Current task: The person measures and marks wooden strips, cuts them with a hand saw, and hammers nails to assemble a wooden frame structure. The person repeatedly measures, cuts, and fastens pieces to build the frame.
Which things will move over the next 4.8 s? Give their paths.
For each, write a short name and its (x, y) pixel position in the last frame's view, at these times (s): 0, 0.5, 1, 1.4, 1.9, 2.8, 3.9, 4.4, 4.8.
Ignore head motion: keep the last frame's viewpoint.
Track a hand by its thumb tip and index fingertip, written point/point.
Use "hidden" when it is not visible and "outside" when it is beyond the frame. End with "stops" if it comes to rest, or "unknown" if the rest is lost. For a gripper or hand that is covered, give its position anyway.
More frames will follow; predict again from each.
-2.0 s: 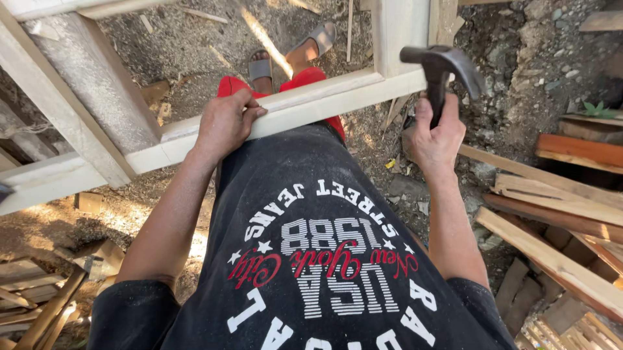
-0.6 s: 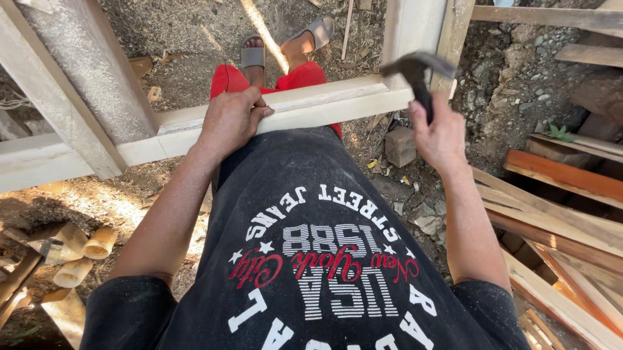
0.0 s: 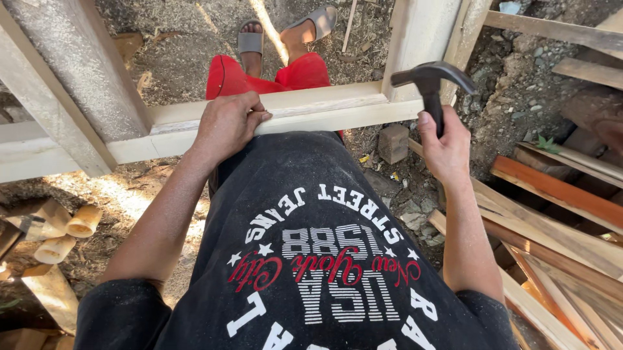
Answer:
black claw hammer: (432, 102) (461, 81) (443, 85) (422, 68) (411, 71) (422, 65) (432, 95) (411, 94) (459, 5)
left hand: (271, 115)/(259, 114) (358, 77)/(356, 73) (369, 81)/(366, 82) (365, 86)/(362, 88) (365, 91)/(362, 91) (354, 110)/(350, 105) (361, 90)/(353, 87) (352, 102)/(332, 99) (350, 104)/(330, 102)
right hand: (422, 111)/(428, 117) (443, 93)/(438, 98) (438, 99)/(440, 62) (420, 85)/(420, 39) (411, 84)/(405, 41) (417, 80)/(410, 46) (424, 112)/(423, 108) (412, 109)/(410, 101) (443, 35)/outside

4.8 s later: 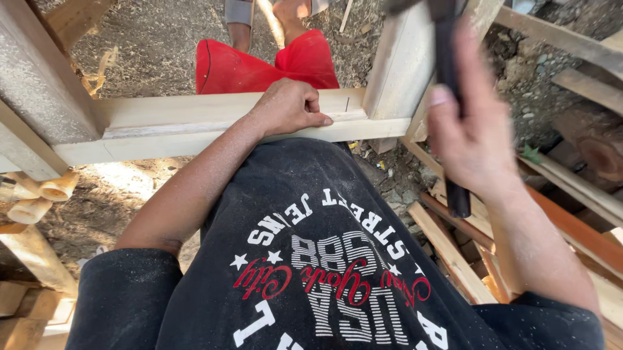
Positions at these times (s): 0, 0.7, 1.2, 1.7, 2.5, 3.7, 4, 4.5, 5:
black claw hammer: (448, 68) (401, 91) (427, 68) (477, 43) (427, 83) (329, 80) (301, 89) (240, 79) (193, 50)
small steel nail: hidden hidden hidden hidden hidden (274, 119) (261, 133) (117, 92) (109, 73)
left hand: (327, 125)/(306, 118) (340, 124)/(342, 109) (336, 126)/(339, 114) (322, 126)/(315, 116) (319, 126)/(314, 115) (283, 89)/(299, 77) (275, 100)/(281, 92) (132, 83)/(133, 79) (141, 81)/(139, 77)
right hand: (426, 95)/(443, 31) (405, 109)/(402, 55) (426, 92)/(419, 38) (452, 68)/(459, 7) (419, 101)/(417, 46) (306, 111)/(311, 114) (286, 121)/(294, 116) (248, 111)/(241, 70) (210, 84)/(179, 17)

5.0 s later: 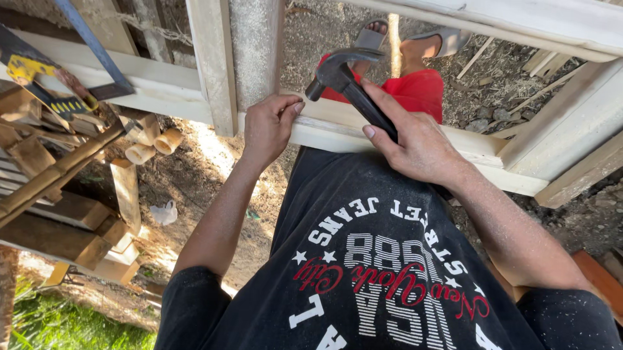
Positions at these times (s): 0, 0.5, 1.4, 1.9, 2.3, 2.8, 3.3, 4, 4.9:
black claw hammer: (365, 104) (352, 89) (346, 102) (340, 124) (324, 122) (325, 121) (334, 113) (327, 118) (430, 92)
left hand: (299, 105)/(297, 101) (299, 106)/(299, 104) (294, 110)/(294, 108) (272, 118)/(257, 125) (270, 117)/(256, 124) (270, 118)/(254, 126) (268, 126)/(259, 133) (272, 122)/(260, 129) (285, 117)/(279, 116)
right hand: (366, 133)/(366, 77) (354, 114)/(353, 61) (351, 124)/(344, 74) (341, 139)/(347, 121) (321, 133)/(328, 116) (320, 133)/(331, 120) (326, 127)/(335, 114) (320, 131)/(335, 124) (418, 108)/(427, 99)

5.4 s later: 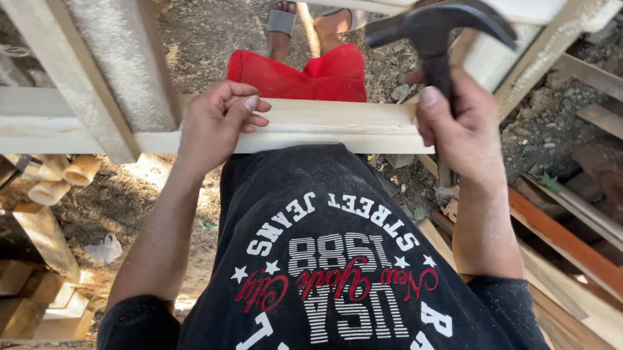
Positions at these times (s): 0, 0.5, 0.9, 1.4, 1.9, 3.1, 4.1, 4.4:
black claw hammer: (437, 78) (452, 103) (407, 124) (411, 119) (493, 97) (400, 103) (410, 80) (419, 90)
small steel nail: hidden hidden (377, 132) (382, 135) (344, 103) (341, 110) stops
left hand: (248, 100)/(253, 94) (336, 99)/(329, 100) (368, 118)/(365, 116) (374, 136)/(372, 130) (341, 104)/(338, 103) (340, 114)/(336, 113) (339, 118)/(336, 115) (329, 129)/(325, 121)
right hand: (426, 93)/(414, 87) (413, 118)/(414, 117) (378, 135)/(378, 137) (387, 133)/(390, 136) (476, 119)/(479, 86) (397, 121)/(400, 76) (392, 108)/(391, 65) (409, 110)/(416, 65)

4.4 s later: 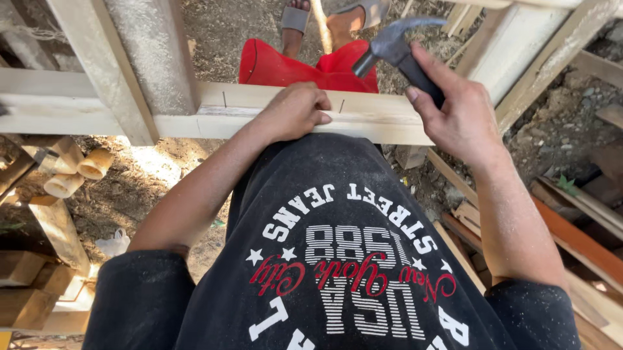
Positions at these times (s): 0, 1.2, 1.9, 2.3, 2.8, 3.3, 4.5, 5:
black claw hammer: (419, 78) (396, 89) (387, 110) (384, 109) (381, 109) (259, 67) (262, 61) (235, 125)
left hand: (330, 123)/(326, 115) (326, 114)/(320, 108) (310, 118)/(307, 104) (255, 136)/(267, 103) (240, 149)/(221, 112) (214, 136)/(207, 112) (214, 141)/(207, 116) (217, 132)/(202, 112)
right hand: (410, 97)/(415, 53) (395, 105)/(391, 67) (398, 98)/(398, 59) (398, 104)/(397, 63) (379, 112)/(368, 74) (287, 78)/(271, 27) (259, 76)/(238, 31) (274, 99)/(231, 68)

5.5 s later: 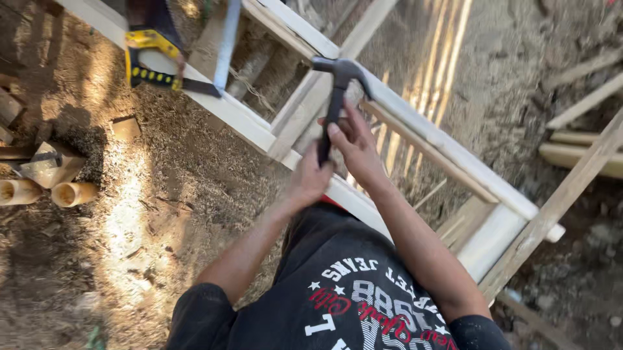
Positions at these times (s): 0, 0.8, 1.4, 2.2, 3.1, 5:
black claw hammer: (335, 105) (244, 66) (264, 50) (463, 284) hidden hidden
left hand: (331, 155)/(325, 129) (257, 84)/(246, 84) (272, 85)/(256, 69) outside (575, 283)/(555, 263) unknown
right hand: (337, 126)/(343, 101) (393, 250)/(387, 244) (383, 266)/(378, 273) (374, 329)/(370, 324) (368, 296)/(362, 293) (418, 259)/(421, 262)

